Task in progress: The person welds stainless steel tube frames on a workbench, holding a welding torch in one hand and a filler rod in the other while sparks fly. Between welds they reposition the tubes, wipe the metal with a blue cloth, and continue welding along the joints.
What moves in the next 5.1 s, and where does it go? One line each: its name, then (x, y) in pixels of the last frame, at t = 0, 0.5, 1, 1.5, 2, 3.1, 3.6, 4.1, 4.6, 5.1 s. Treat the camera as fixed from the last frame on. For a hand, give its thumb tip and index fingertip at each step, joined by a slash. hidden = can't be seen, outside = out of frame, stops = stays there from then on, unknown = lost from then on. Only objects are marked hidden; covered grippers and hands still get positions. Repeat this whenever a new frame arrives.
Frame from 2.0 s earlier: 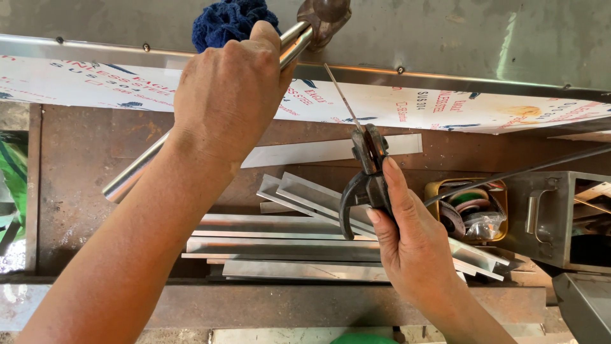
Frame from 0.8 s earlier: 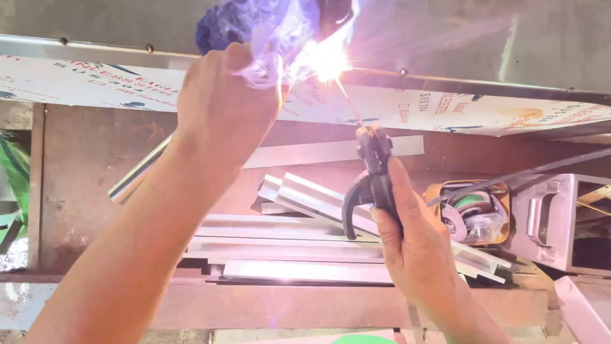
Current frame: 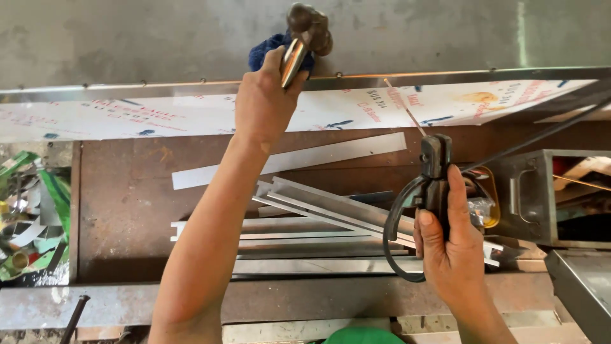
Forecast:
hammer with shiny steel handle: (294, 59) (351, 72) (387, 58) (389, 56) (389, 56) (387, 57) (300, 50) (398, 57) (468, 42) (561, 42)
black welding electrode holder with rod: (433, 189) (460, 188) (456, 173) (451, 166) (448, 165) (455, 164) (511, 193) (536, 203) (567, 203) (590, 189)
crumpled blue cloth: (277, 55) (300, 56) (300, 56) (300, 56) (300, 56) (300, 56) (300, 56) (404, 64) (469, 62) (464, 39)
left hand: (302, 70)/(281, 49) (365, 83)/(328, 90) (394, 68)/(358, 67) (394, 69)/(361, 68) (394, 68)/(361, 67) (390, 70)/(357, 70) (326, 57)/(283, 24) (404, 66)/(375, 68) (496, 54)/(459, 37) (573, 60)/(525, 51)
right hand: (423, 213)/(456, 168) (449, 212)/(484, 173) (444, 200)/(476, 159) (439, 193)/(469, 154) (438, 192)/(467, 154) (442, 190)/(473, 151) (490, 217)/(535, 182) (516, 228)/(561, 193) (550, 224)/(599, 197) (569, 206)/outside

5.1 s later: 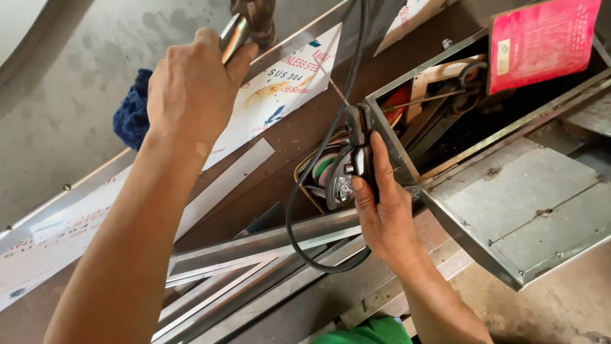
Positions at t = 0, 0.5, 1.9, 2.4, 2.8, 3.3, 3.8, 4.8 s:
hammer with shiny steel handle: (233, 38) (277, 3) (214, 51) (205, 65) (215, 69) stops
black welding electrode holder with rod: (360, 155) (389, 125) (325, 150) (330, 159) (321, 158) stops
left hand: (255, 49)/(215, 62) (292, 18)/(251, 18) (207, 72)/(179, 71) (210, 79)/(178, 80) (212, 92)/(183, 89) (207, 90)/(185, 94) (193, 89)/(183, 92) (204, 95)/(183, 96)
right hand: (354, 180)/(381, 135) (379, 152)/(411, 110) (323, 175)/(337, 133) (325, 180)/(341, 143) (315, 178)/(330, 142) (314, 174)/(330, 139) stops

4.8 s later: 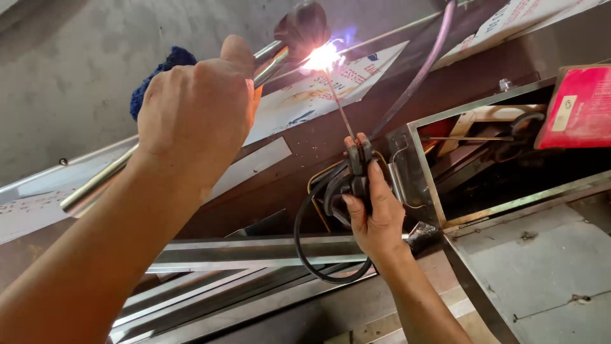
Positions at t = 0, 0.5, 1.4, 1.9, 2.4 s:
hammer with shiny steel handle: (270, 61) (269, 61) (272, 63) (286, 67) (262, 79)
black welding electrode holder with rod: (359, 178) (363, 178) (369, 179) (417, 199) (576, 325)
left hand: (247, 86)/(224, 84) (242, 84)/(225, 83) (243, 88)/(230, 94) (277, 82)/(251, 86) (282, 100)/(248, 102)
right hand: (345, 193)/(374, 163) (348, 195)/(378, 164) (354, 199)/(388, 168) (394, 226)/(443, 195) outside

